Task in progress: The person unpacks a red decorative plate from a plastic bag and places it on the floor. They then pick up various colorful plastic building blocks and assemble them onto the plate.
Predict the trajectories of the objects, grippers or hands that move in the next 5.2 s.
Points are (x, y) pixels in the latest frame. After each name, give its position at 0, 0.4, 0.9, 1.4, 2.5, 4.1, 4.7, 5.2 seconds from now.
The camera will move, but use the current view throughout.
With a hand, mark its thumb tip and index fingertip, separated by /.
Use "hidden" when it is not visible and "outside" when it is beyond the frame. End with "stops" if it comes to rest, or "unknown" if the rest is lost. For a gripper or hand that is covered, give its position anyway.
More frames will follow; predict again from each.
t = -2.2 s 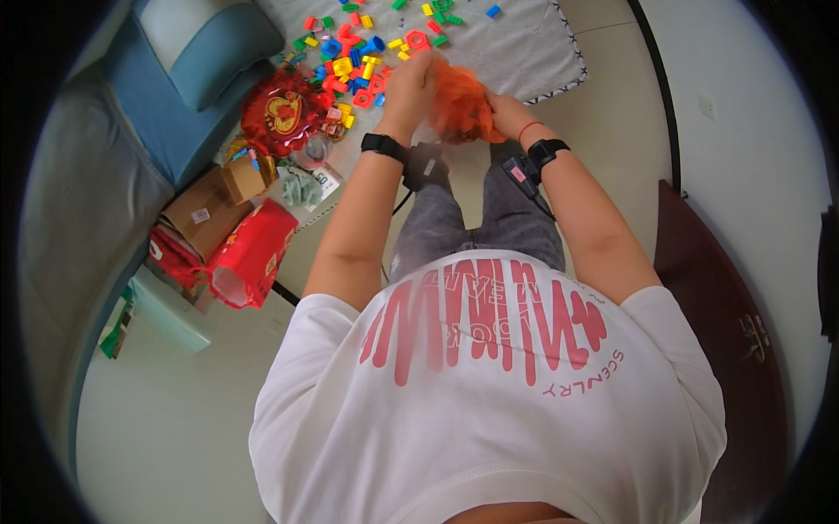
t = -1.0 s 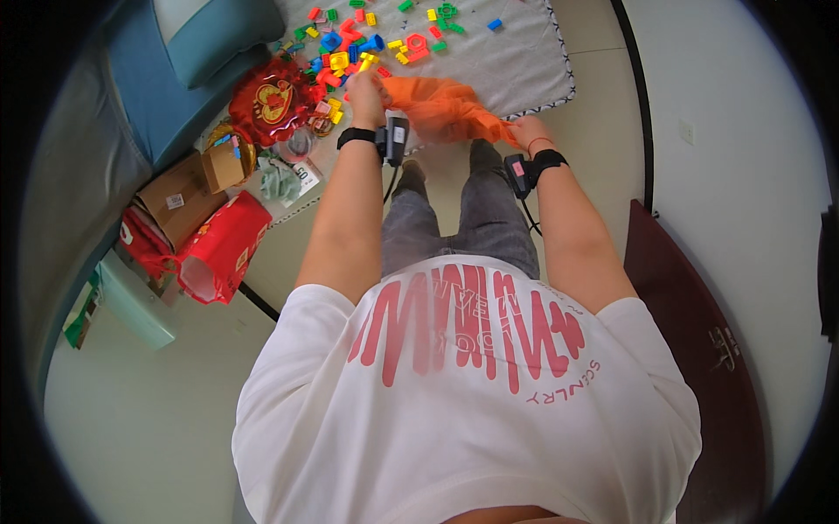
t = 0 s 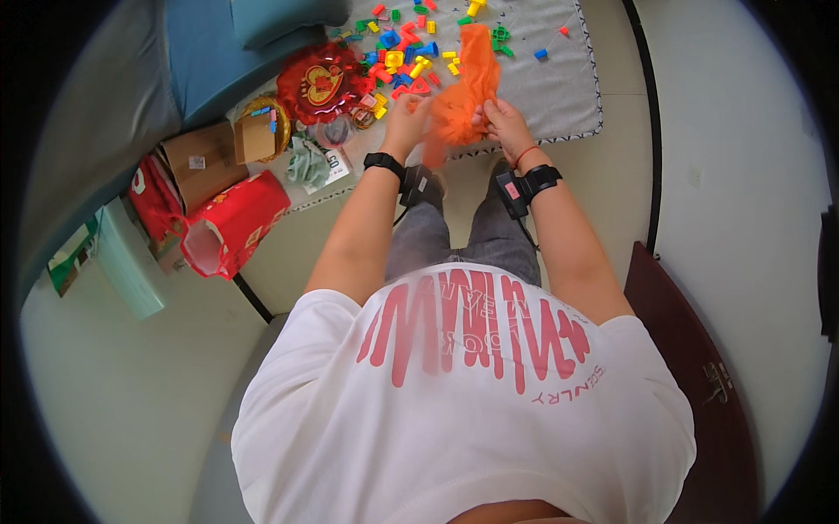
orange plastic bag: (463, 105) (450, 136) (411, 146) (374, 195) (238, 357) (160, 280) (228, 246) (230, 216)
red tote bag: (236, 225) (236, 225) (236, 225) (236, 225) (236, 225) (239, 237) (257, 187) (268, 194)
left hand: (430, 100)/(423, 104) (451, 103)/(451, 99) (407, 116)/(406, 98) (328, 176)/(336, 163) (228, 340)/(225, 335) (178, 281)/(173, 252) (222, 218)/(229, 215) (238, 221)/(244, 217)
right hand: (488, 99)/(480, 106) (460, 123)/(462, 123) (408, 118)/(417, 113) (369, 161)/(376, 157) (224, 339)/(215, 334) (154, 281)/(149, 268) (222, 242)/(214, 229) (231, 211)/(234, 201)

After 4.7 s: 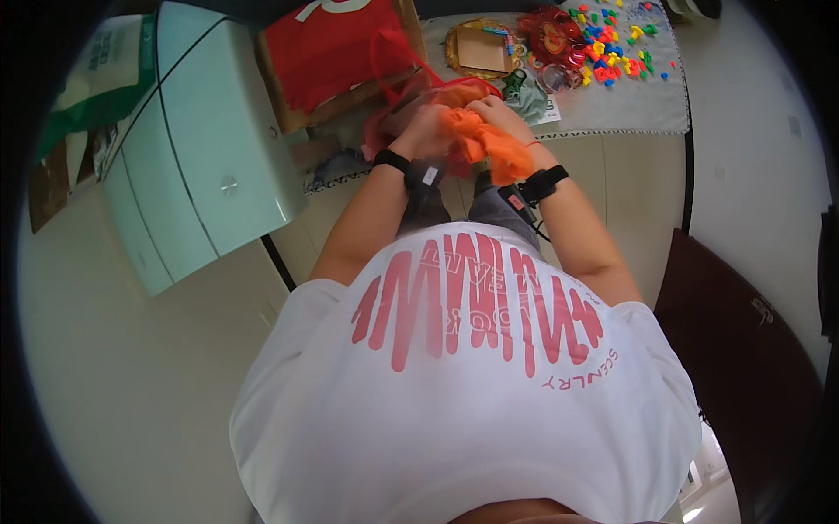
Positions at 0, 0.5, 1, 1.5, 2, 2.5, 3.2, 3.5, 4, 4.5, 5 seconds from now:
orange plastic bag: (477, 136) (457, 111) (464, 110) (464, 116) hidden hidden hidden hidden hidden hidden hidden
red tote bag: (426, 111) (428, 126) (429, 121) (441, 120) (442, 129) (448, 128) (445, 106) (435, 161) (449, 144) (454, 134) (446, 126)
left hand: (445, 109)/(458, 109) (460, 122)/(465, 121) (460, 136)/(459, 133) (403, 91)/(384, 84) (410, 110)/(413, 109) (459, 128)/(452, 117) (485, 149)/(491, 143) (493, 119)/(499, 113) (447, 149)/(460, 125) (463, 114)/(460, 120) (425, 90)/(429, 103)
right hand: (472, 128)/(460, 110) (477, 102)/(484, 92) (485, 141)/(496, 147) (443, 171)/(451, 151) (466, 123)/(463, 126) (463, 105)/(454, 82) (443, 119)/(446, 108) (436, 146)/(427, 134) (467, 112)/(456, 127) (471, 117)/(472, 115) (465, 144)/(470, 141)

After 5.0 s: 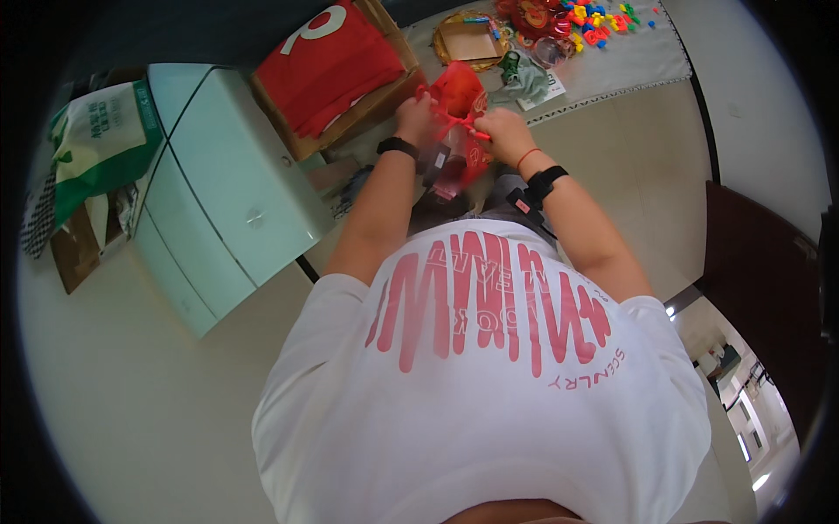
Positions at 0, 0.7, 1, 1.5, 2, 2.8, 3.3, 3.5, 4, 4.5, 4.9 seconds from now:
left hand: (426, 92)/(433, 104) (467, 117)/(465, 108) (457, 107)/(455, 100) (458, 95)/(457, 99) (454, 118)/(458, 102) (454, 127)/(443, 120) (452, 121)/(446, 114) (453, 123)/(447, 115) (443, 114)/(443, 110) (453, 119)/(452, 112) (463, 127)/(456, 123)
right hand: (477, 134)/(481, 131) (461, 96)/(471, 102) (461, 118)/(458, 109) (453, 117)/(449, 116) (452, 111)/(456, 120) (458, 109)/(465, 109) (459, 118)/(459, 112) (459, 121)/(461, 113) (454, 122)/(457, 97) (462, 96)/(461, 112) (460, 99)/(463, 112)

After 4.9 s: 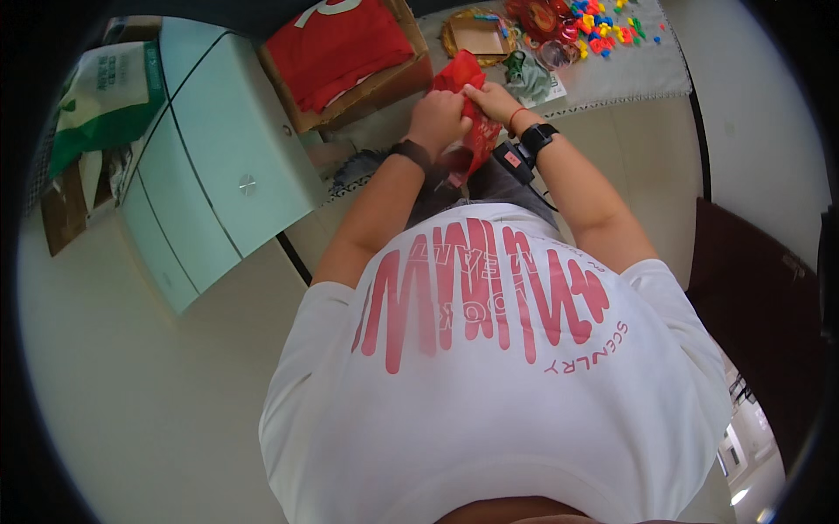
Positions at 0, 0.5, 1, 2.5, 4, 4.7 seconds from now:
red tote bag: (469, 118) (478, 114) (469, 118) (164, 359) (116, 55) (137, 60)
left hand: (463, 116)/(457, 112) (465, 118)/(457, 116) (449, 126)/(437, 129) (304, 190)/(204, 199) (192, 65)/(175, 73) (271, 94)/(270, 67)

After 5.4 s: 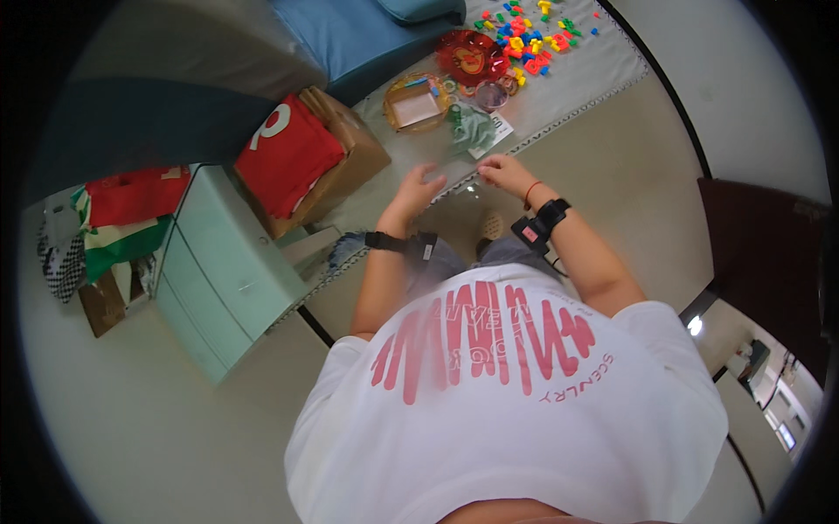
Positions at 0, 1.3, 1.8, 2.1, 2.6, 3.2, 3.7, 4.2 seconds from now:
red scalloped decorative plate: (472, 58) (472, 58) (470, 68) (467, 68) (492, 118) (532, 73) (572, 60) (590, 26)
green cleaning cloth: (471, 126) (503, 111) (574, 89) (576, 90) (571, 95) (519, 112) (531, 45) (574, 68)
left hand: (442, 180)/(433, 168) (489, 99)/(493, 98) (460, 91)/(453, 94) (455, 98)/(448, 98) (493, 157)/(480, 154) (510, 103)/(489, 82) (537, 73)/(522, 48) (575, 24)/(553, 10)
right hand: (477, 172)/(475, 163) (506, 94)/(510, 93) (576, 70)/(570, 72) (577, 78)/(575, 75) (569, 85)/(569, 78) (535, 99)/(521, 92) (546, 50)/(534, 38) (594, 49)/(581, 40)

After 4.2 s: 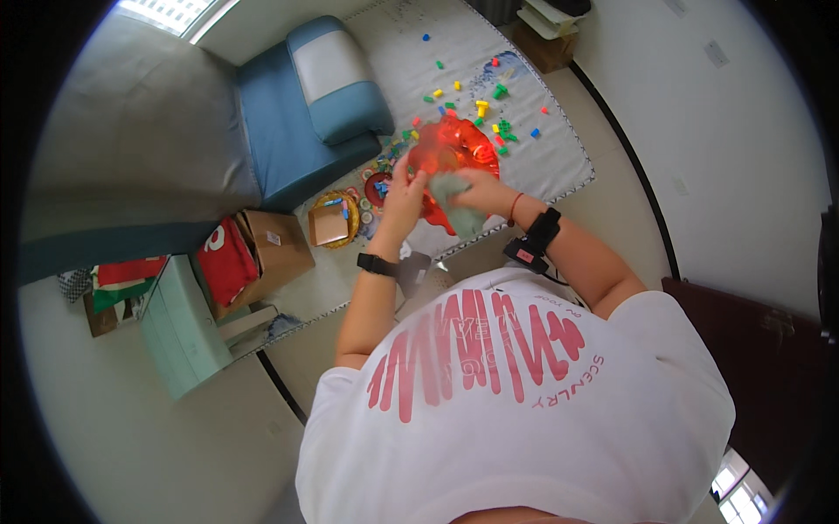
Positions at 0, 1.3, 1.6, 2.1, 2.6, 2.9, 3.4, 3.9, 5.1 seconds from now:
red scalloped decorative plate: (448, 170) (436, 172) (482, 174) (467, 162) (508, 203) (464, 159) (425, 178) (353, 243) (463, 273)
green cleaning cloth: (456, 203) (527, 165) (529, 167) (533, 170) (540, 159) (548, 141) (498, 200) (531, 142) (434, 233)
left hand: (423, 176)/(412, 154) (393, 196)/(391, 179) (445, 199)/(447, 187) (462, 205)/(453, 197) (482, 185)/(474, 186) (437, 181)/(435, 187) (405, 211)/(406, 212) (376, 271)/(375, 271) (483, 300)/(479, 300)
right hand: (456, 194)/(448, 181) (518, 158)/(516, 148) (505, 190)/(491, 170) (517, 154)/(510, 154) (532, 162)/(525, 153) (544, 142)/(539, 137) (478, 184)/(467, 182) (532, 141)/(528, 144) (578, 156)/(576, 154)

